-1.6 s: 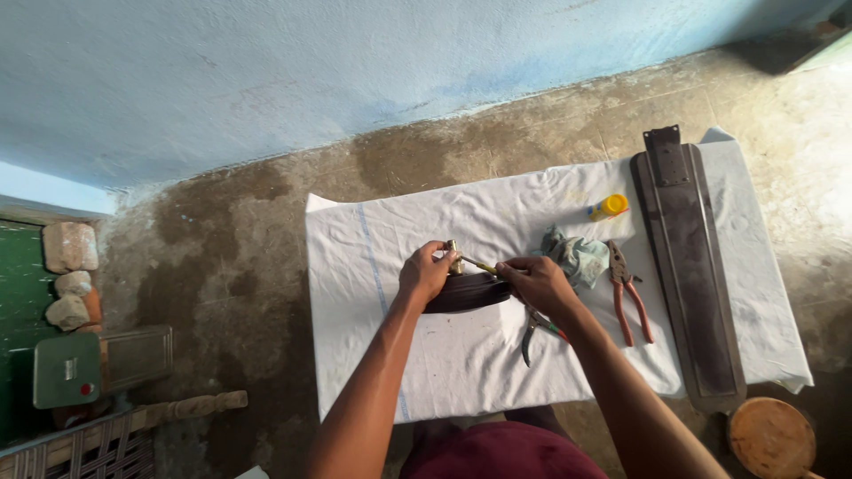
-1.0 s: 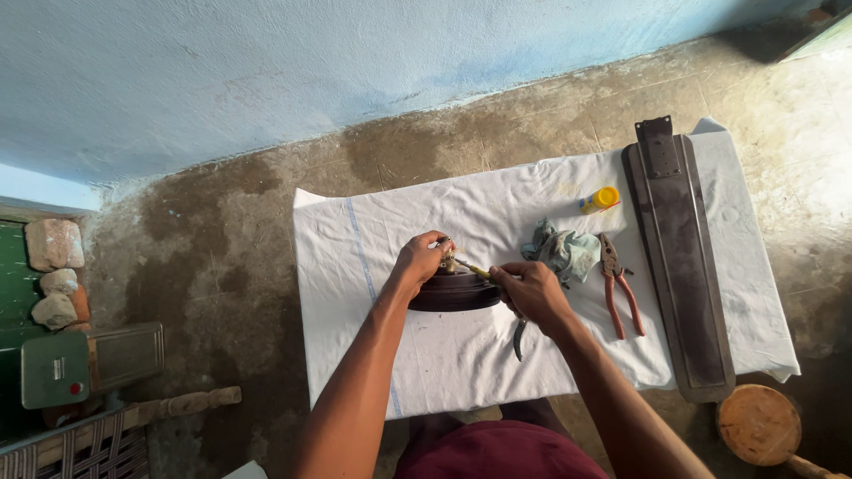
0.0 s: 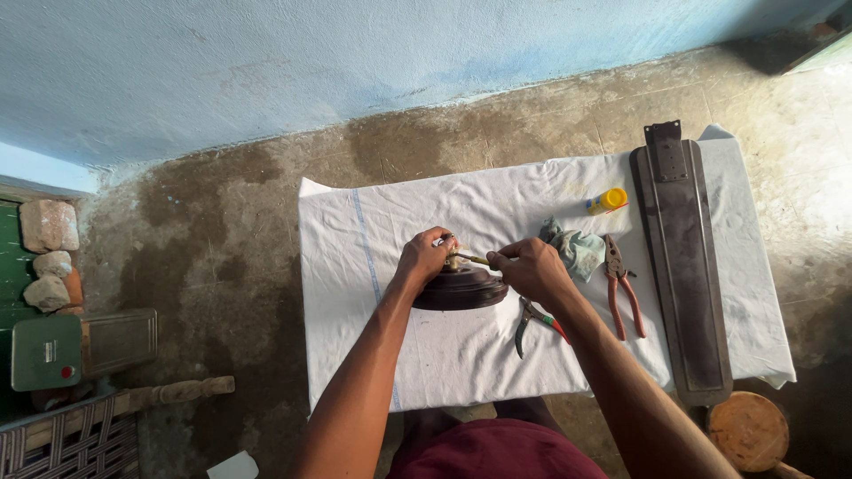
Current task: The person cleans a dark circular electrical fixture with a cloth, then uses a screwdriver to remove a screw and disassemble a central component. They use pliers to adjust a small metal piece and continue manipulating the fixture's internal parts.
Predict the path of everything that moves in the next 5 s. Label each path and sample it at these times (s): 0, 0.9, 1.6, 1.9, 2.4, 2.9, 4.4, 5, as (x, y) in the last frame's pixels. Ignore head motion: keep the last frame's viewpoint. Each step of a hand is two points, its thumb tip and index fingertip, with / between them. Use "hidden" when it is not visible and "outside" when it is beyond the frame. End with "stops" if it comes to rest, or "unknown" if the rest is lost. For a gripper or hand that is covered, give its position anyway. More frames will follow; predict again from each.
green-handled screwdriver: (487, 262) (482, 256) (477, 256) (475, 252) (472, 253) (474, 252) (475, 250) (483, 253)
right hand: (490, 255)/(495, 261) (479, 255)/(484, 257) (477, 254)/(490, 256) (475, 252)/(488, 251) (473, 248)/(493, 261) (471, 242)/(495, 258) (468, 248)/(478, 242) (487, 238)/(497, 248)

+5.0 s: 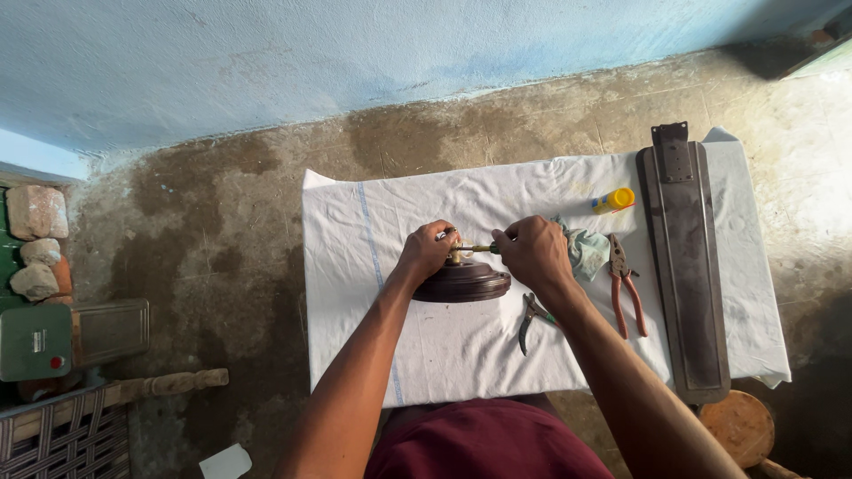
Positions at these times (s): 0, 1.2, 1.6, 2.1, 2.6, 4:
green-handled screwdriver: (490, 249) (489, 247) (482, 248) (485, 246) (486, 247) (516, 229)
right hand: (494, 234)/(503, 244) (477, 243)/(498, 243) (474, 252)/(482, 241) (472, 247)/(489, 242) (485, 252)/(493, 244) (502, 241)/(520, 231)

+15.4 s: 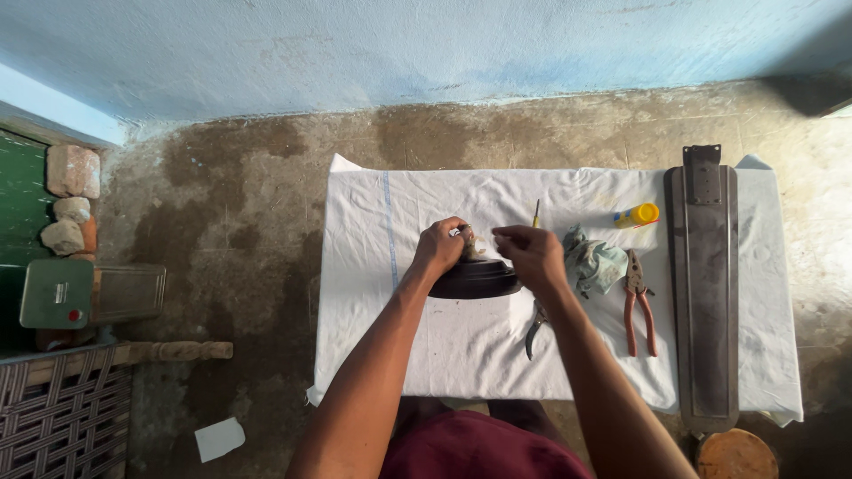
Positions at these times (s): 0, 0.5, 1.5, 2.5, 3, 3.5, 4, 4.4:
off-white plastic bracket with terminal block: (466, 238) (463, 245) (457, 257) (471, 264) (474, 267) (502, 270) (512, 272) (505, 265)
small metal screw: (494, 238) (562, 214) (549, 203) stops
left hand: (466, 231)/(465, 229) (465, 236)/(464, 236) (456, 263)/(458, 255) (481, 307)/(450, 236) (480, 308)/(452, 237) (480, 308)/(454, 237) (477, 282)/(458, 230) (476, 273)/(487, 265)
right hand: (497, 242)/(497, 233) (563, 215)/(569, 206) (498, 264)/(492, 251) (456, 286)/(471, 243) (457, 286)/(478, 241) (493, 288)/(501, 246) (497, 287)/(508, 244) (490, 285)/(501, 247)

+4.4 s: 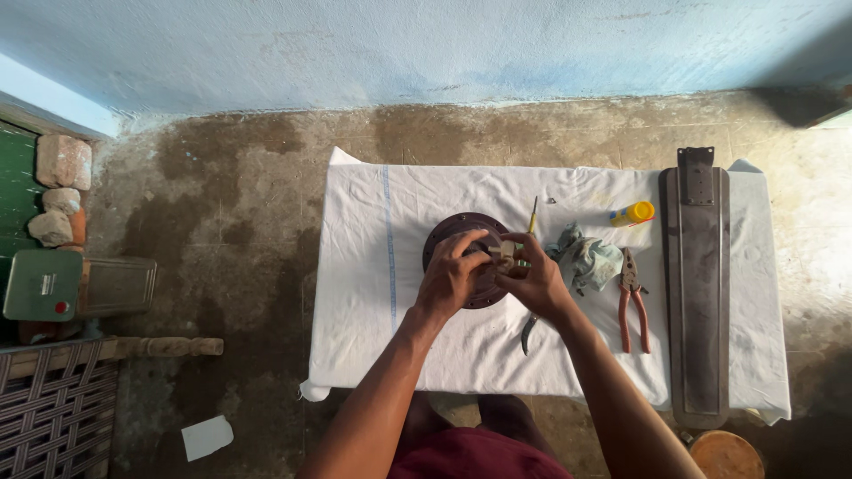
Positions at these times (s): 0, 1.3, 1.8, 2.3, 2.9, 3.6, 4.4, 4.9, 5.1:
off-white plastic bracket with terminal block: (507, 257) (484, 242) (480, 241) (483, 235) (485, 234) (489, 237) (476, 219) (431, 217) (430, 226)
wire cutter with black and red-green handles: (531, 323) (531, 323) (531, 323) (531, 323) (531, 323) (531, 323) (530, 309) (538, 312) (541, 305)
left hand: (478, 264)/(490, 256) (486, 250)/(485, 222) (487, 247)/(488, 221) (490, 243)/(489, 218) (493, 241)/(493, 218) (484, 242)/(477, 226) (482, 225)/(473, 187) (439, 224)/(432, 205) (434, 225)/(437, 216)
right hand: (493, 276)/(504, 239) (493, 222)/(495, 243) (535, 258)/(542, 255) (520, 240)/(534, 237) (519, 238)/(534, 238) (491, 254)/(485, 211) (511, 326)/(547, 311) (533, 327)/(539, 325) (533, 323)/(528, 318)

